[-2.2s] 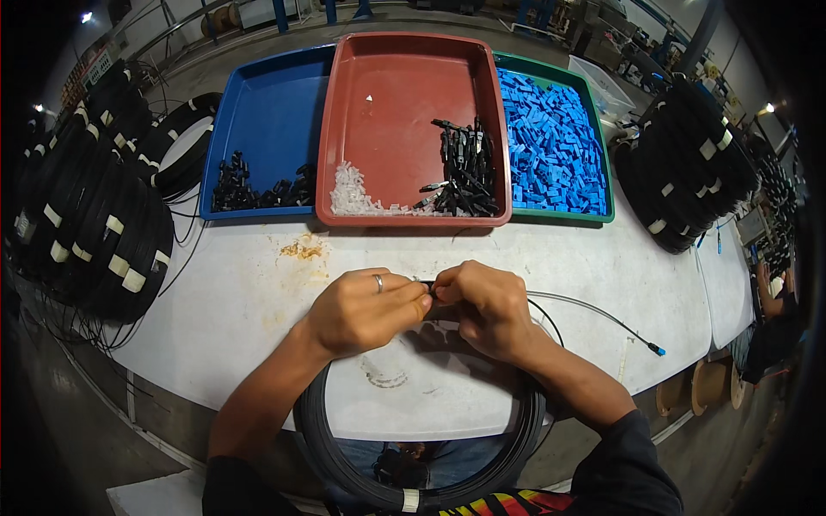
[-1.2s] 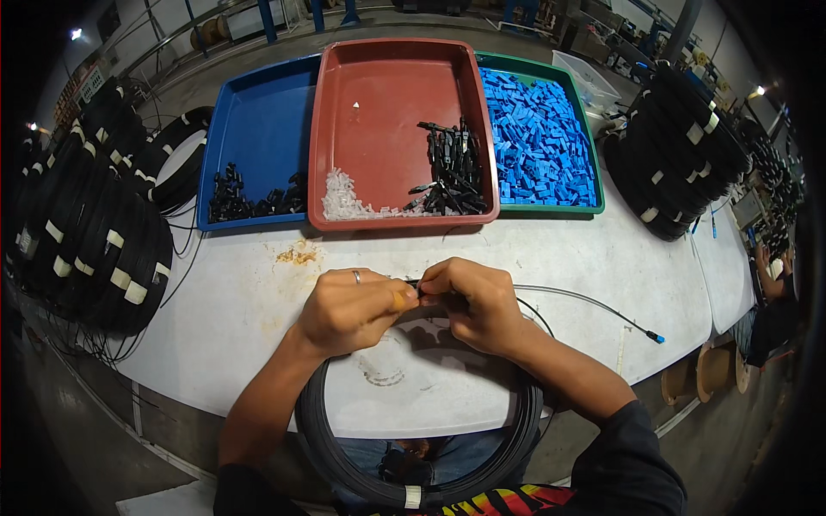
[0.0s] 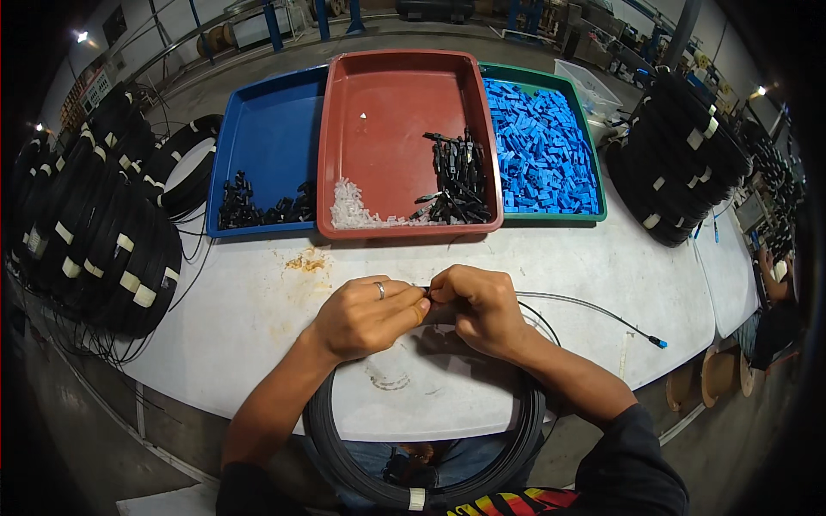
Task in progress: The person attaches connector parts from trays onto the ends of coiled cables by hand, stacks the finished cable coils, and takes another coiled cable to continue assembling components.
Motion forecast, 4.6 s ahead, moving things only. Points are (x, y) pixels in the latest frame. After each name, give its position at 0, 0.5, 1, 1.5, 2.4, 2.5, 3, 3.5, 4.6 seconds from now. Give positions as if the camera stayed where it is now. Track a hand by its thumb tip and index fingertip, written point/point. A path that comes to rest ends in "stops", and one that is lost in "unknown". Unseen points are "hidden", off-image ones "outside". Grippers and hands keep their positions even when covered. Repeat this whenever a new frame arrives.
black cable coil with blue connectors: (423, 408) (424, 408) (426, 409) (424, 407) (425, 396) (424, 397) (429, 394) (425, 399) (424, 426)
left hand: (418, 308)/(414, 308) (417, 305)/(410, 300) (417, 304)/(410, 311) (415, 299)/(408, 294) (358, 258)/(357, 248) (365, 268)/(364, 257) (297, 350)/(287, 331) (352, 498)/(324, 442) (407, 499)/outside
right hand: (450, 309)/(440, 295) (448, 306)/(441, 298) (451, 309)/(442, 299) (446, 305)/(436, 293) (481, 235)/(484, 221) (477, 244)/(482, 237) (448, 308)/(450, 259) (452, 319)/(426, 263) (476, 328)/(482, 267)

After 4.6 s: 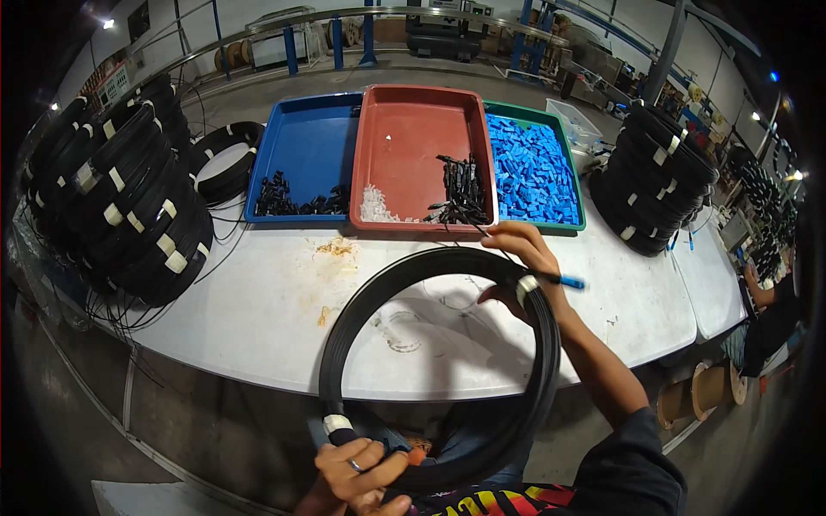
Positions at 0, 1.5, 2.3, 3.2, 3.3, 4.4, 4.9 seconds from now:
black cable coil with blue connectors: (440, 368) (434, 366) (442, 373) (447, 373) (450, 359) (675, 145) (673, 151)
left hand: (420, 451)/(418, 492) (337, 292)/(348, 270) (325, 367)/(366, 312) (364, 407)/(332, 355) (361, 397)/(336, 340) (631, 118)/(624, 83) (630, 121)/(625, 86)
right hand: (480, 298)/(486, 243) (432, 292)/(424, 246) (526, 301)/(520, 278) (508, 401)/(538, 358) (521, 390)/(543, 344) (710, 183)/(717, 175) (706, 186)/(713, 181)

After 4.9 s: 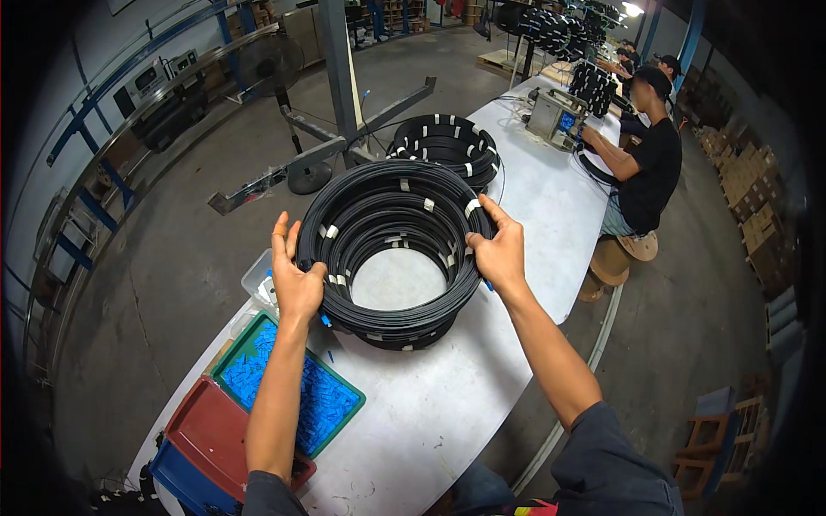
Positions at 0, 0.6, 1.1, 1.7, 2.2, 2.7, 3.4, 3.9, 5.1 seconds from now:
left hand: (319, 267)/(284, 212) (303, 265)/(271, 230) (331, 283)/(290, 244) (314, 280)/(274, 236) (310, 267)/(276, 235) (304, 255)/(291, 227) (324, 272)/(302, 229) (321, 275)/(301, 223) (309, 264)/(293, 212)
right hand: (469, 237)/(478, 202) (459, 240)/(489, 199) (466, 246)/(480, 192) (462, 244)/(472, 188) (467, 227)/(484, 194) (476, 224)/(482, 180) (482, 232)/(480, 188) (478, 234)/(478, 190) (472, 229)/(472, 187)

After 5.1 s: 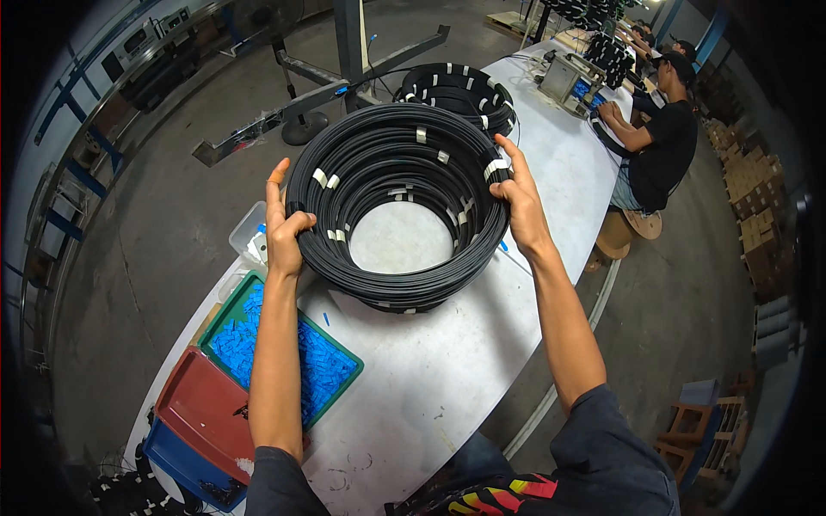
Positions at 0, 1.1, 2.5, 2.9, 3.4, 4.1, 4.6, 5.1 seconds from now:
black cable coil with bare ends: hidden hidden (173, 470) (163, 468) (143, 477) (297, 494) (362, 497) (361, 504)
left hand: (307, 219)/(290, 161) (269, 234)/(273, 195) (185, 486)/(187, 488) (181, 490)/(181, 486) (180, 494)/(171, 493) outside outside/(330, 513) outside
right hand: (494, 187)/(495, 141) (546, 199)/(533, 176) (161, 442)/(146, 419) (142, 439)/(139, 427) (129, 472)/(121, 457) (322, 476)/(322, 464) (410, 497)/(417, 488) (407, 497)/(417, 485)

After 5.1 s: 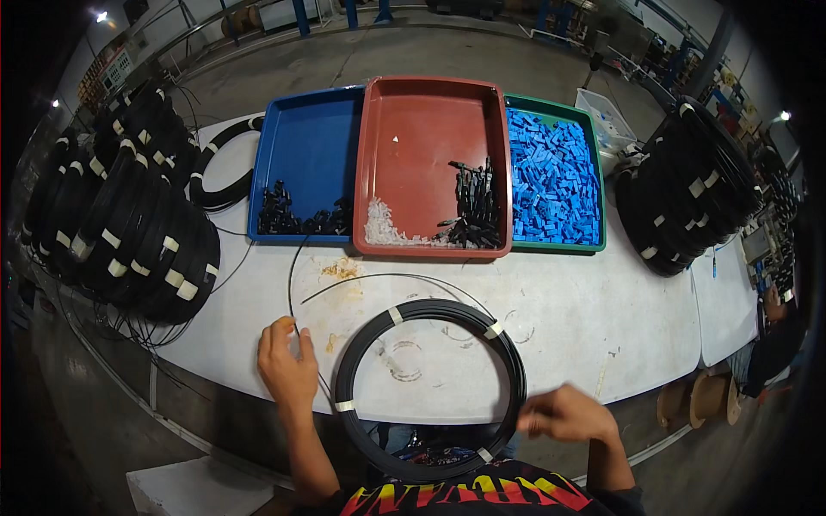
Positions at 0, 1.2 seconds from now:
left hand: (311, 338)/(300, 330) (373, 338)/(368, 320)
right hand: (514, 418)/(520, 419) (501, 207)/(506, 203)

